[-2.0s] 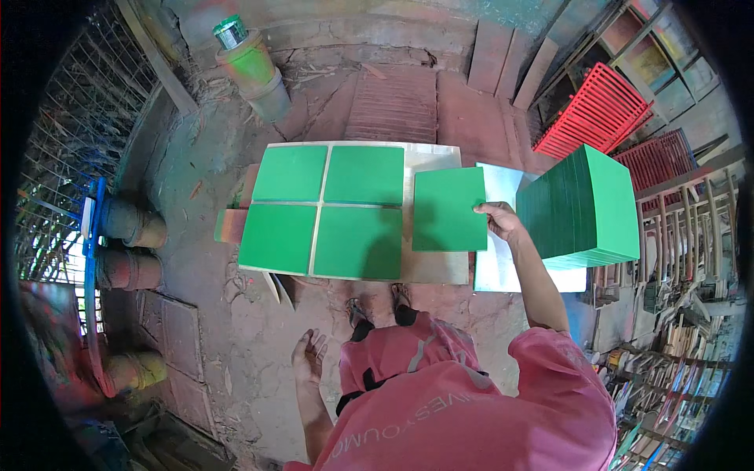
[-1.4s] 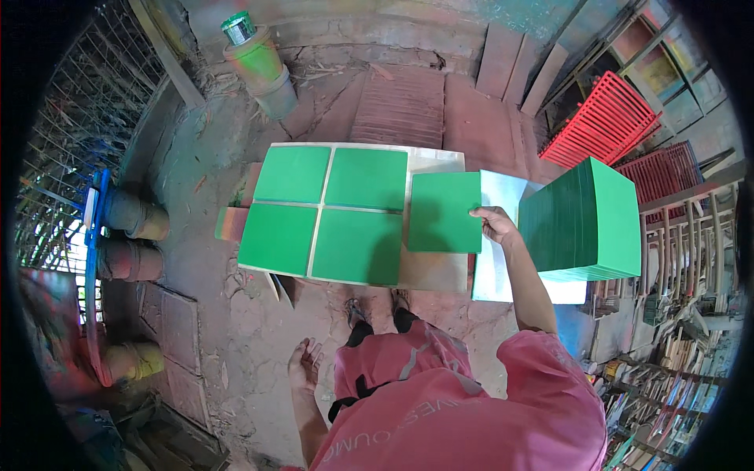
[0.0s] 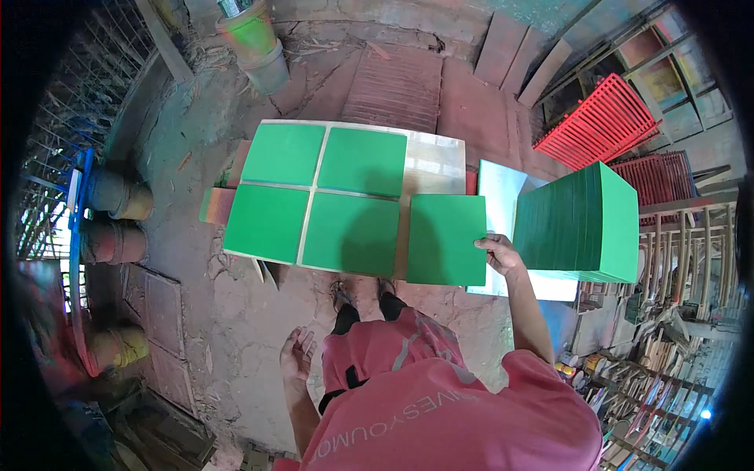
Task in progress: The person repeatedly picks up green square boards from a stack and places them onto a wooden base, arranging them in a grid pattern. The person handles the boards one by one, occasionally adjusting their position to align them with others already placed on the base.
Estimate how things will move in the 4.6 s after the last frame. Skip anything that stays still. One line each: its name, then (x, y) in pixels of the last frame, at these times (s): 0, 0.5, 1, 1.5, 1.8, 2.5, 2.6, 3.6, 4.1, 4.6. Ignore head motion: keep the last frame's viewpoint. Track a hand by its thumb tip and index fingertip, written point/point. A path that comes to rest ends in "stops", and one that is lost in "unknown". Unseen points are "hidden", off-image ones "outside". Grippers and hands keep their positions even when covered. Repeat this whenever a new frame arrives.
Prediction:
right hand: (477, 242)/(476, 240) (470, 243)/(468, 239) (467, 244)/(464, 240) (467, 245)/(464, 241) (467, 245)/(466, 241) (465, 251)/(463, 247) (465, 251)/(463, 247) (463, 249)/(465, 247) (462, 249)/(465, 248) (462, 251)/(467, 253)

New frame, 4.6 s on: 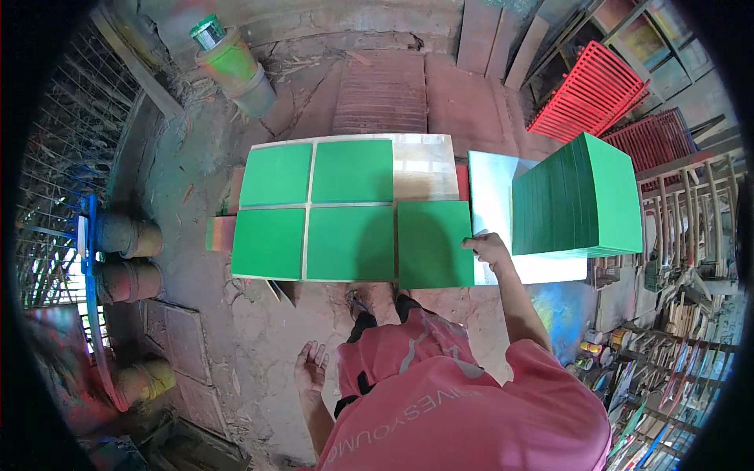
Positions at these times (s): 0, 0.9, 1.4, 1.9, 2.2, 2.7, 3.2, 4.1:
left hand: (303, 351)/(309, 344) (296, 347)/(304, 339) (286, 347)/(293, 339) (284, 347)/(291, 341) (285, 346)/(293, 340) (326, 295)/(335, 292) (544, 118)/(543, 113) (559, 113)/(557, 110)
right hand: (464, 245)/(469, 247) (465, 245)/(472, 248) (467, 244)/(474, 247) (467, 229)/(477, 242) (475, 230)/(484, 237) (549, 377)/(548, 377) (640, 289)/(639, 286) (634, 259)/(635, 257)

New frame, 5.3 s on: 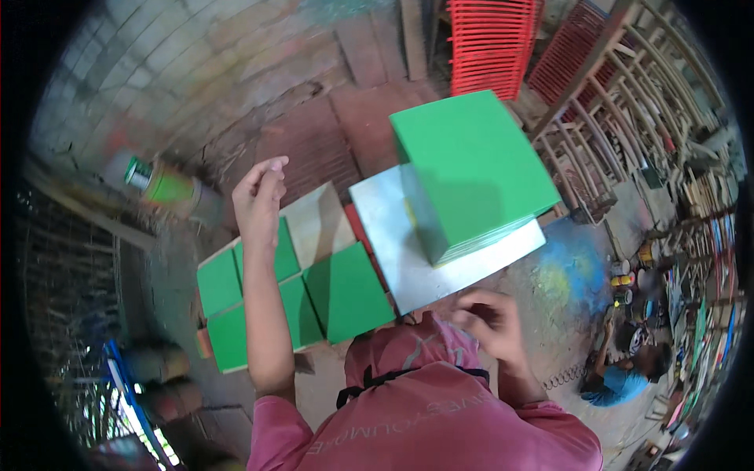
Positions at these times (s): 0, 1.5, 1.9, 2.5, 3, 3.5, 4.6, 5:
green square board: (348, 292) (348, 291) (348, 277) (340, 249) (338, 249) (343, 247) (329, 253) (330, 254)
left hand: (276, 167)/(283, 161) (268, 386)/(274, 379) (268, 393)/(274, 386) unknown
right hand: (458, 313)/(458, 309) (378, 287)/(387, 286) (380, 270)/(383, 268) (366, 241)/(374, 241) (364, 242)/(375, 242) (369, 231)/(382, 241) (358, 231)/(387, 226) (426, 303)/(400, 301)

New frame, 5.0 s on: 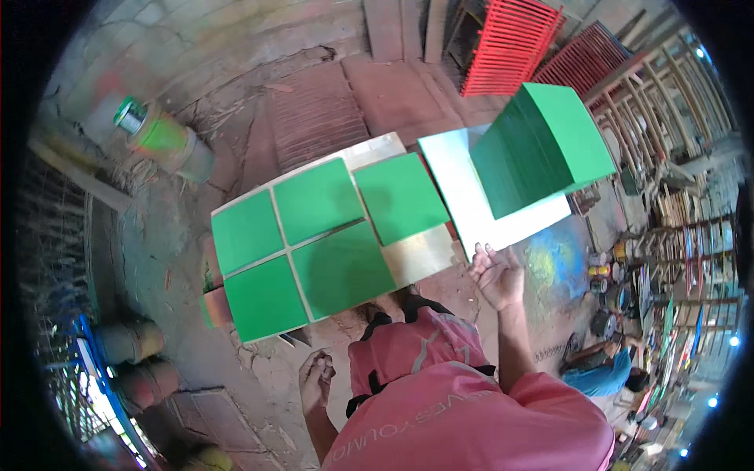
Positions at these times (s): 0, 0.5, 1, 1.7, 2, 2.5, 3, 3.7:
green square board: (247, 231) (247, 231) (247, 231) (247, 231) (247, 231) (247, 231) (243, 236) (230, 238)
green square board: (317, 200) (317, 200) (317, 200) (317, 200) (317, 200) (317, 200) (314, 205) (302, 204)
green square board: (265, 299) (265, 299) (265, 299) (265, 299) (265, 299) (265, 299) (262, 304) (247, 307)
green square board: (342, 270) (342, 270) (342, 270) (342, 270) (342, 270) (342, 270) (338, 273) (327, 277)
glossy wooden base board: (328, 233) (328, 233) (328, 233) (328, 233) (328, 233) (328, 233) (315, 241) (304, 243)
left hand: (321, 360)/(326, 351) (365, 338)/(370, 329) (443, 335)/(443, 331) (444, 356)/(437, 351) (431, 368)/(426, 362) (303, 396)/(307, 383) (238, 338)/(248, 320) (225, 349)/(231, 329)
right hand: (507, 245)/(485, 243) (517, 270)/(510, 260) (512, 290)/(507, 297) (475, 320)/(466, 319) (474, 332)/(466, 332) (454, 263)/(438, 265) (443, 247)/(435, 236) (444, 262)/(445, 242)

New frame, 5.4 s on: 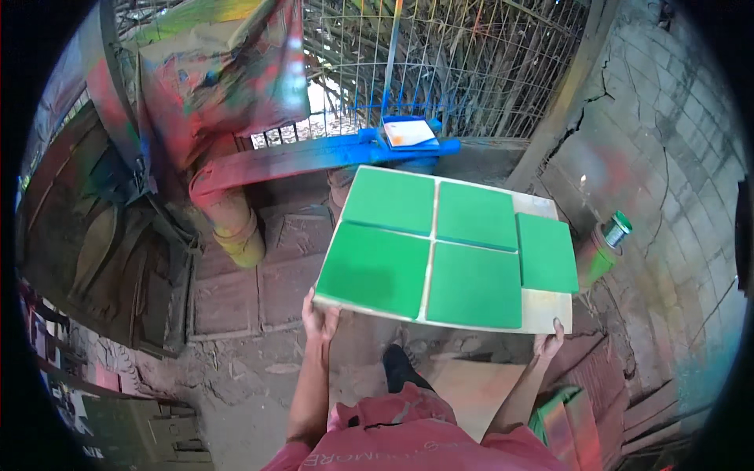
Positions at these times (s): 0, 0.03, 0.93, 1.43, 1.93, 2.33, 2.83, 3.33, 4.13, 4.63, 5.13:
green square board: (547, 253) (542, 242) (452, 127) (447, 122) (446, 121) (411, 145) stops
green square board: (390, 201) (390, 198) (365, 148) (368, 150) (364, 157) (339, 150) stops
green square board: (476, 215) (474, 209) (415, 126) (413, 123) (411, 124) (378, 146) stops
green square board: (373, 270) (375, 263) (372, 162) (375, 153) (377, 156) (350, 164) stops
green square board: (475, 286) (473, 276) (422, 150) (421, 142) (422, 142) (343, 198) stops
glossy wooden base board: (457, 245) (455, 238) (410, 154) (411, 151) (409, 153) (396, 154) stops
plywood sheet with pink stain: (474, 391) (474, 391) (474, 391) (474, 391) (474, 391) (474, 391) (474, 391) (464, 371) (443, 361) (429, 370) (471, 448)
left hand: (310, 288)/(324, 279) (312, 282)/(325, 272) (345, 172)/(347, 167) (351, 158)/(354, 158) (355, 162)/(358, 164) (363, 200)/(364, 205) (405, 221)/(400, 220) (477, 331)/(487, 341) (449, 353)/(455, 360) (433, 363)/(433, 363) (521, 321)/(523, 330)
right hand: (557, 322)/(556, 307) (553, 313)/(552, 299) (474, 171)/(473, 168) (470, 162)/(468, 161) (475, 156)/(470, 158) (468, 207)/(464, 209) (391, 313)/(381, 312) (323, 292)/(326, 292) (333, 290)/(335, 291) (312, 334)/(316, 334) (293, 411)/(301, 412)

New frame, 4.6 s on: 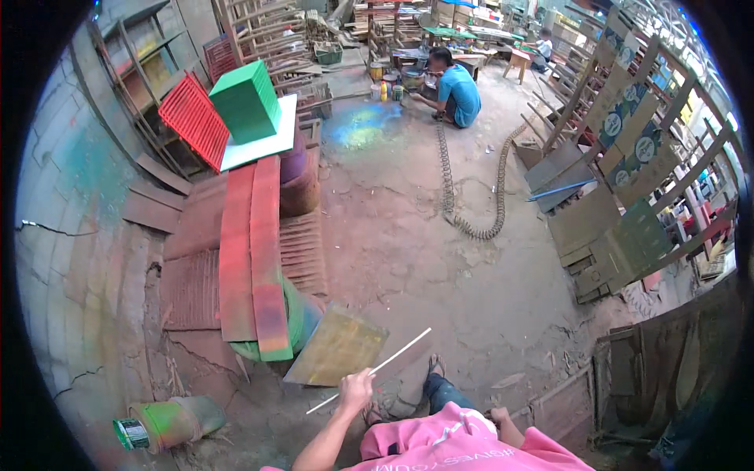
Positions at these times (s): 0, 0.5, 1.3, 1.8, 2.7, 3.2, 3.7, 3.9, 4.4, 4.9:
plywood sheet with pink stain: (369, 371) (346, 277) (268, 284) (268, 282) (268, 282) (251, 275) (253, 275) (256, 279) (264, 277) (267, 274)
left hand: (371, 373)/(371, 373) (272, 377)/(272, 367) (253, 362)/(254, 362) (263, 355)/(261, 360) (474, 277)/(468, 269) (502, 290)/(495, 290) (472, 264)/(470, 270) (455, 284)/(449, 283) (423, 286)/(421, 286) (407, 320)/(406, 315)
right hand: (487, 409)/(482, 411) (502, 327)/(494, 328) (466, 251)/(461, 258) (426, 219)/(427, 225) (371, 228)/(376, 224) (281, 211)/(279, 220) (283, 210)/(279, 218) (286, 213)/(282, 220) (294, 206)/(291, 214) (296, 203)/(293, 211)

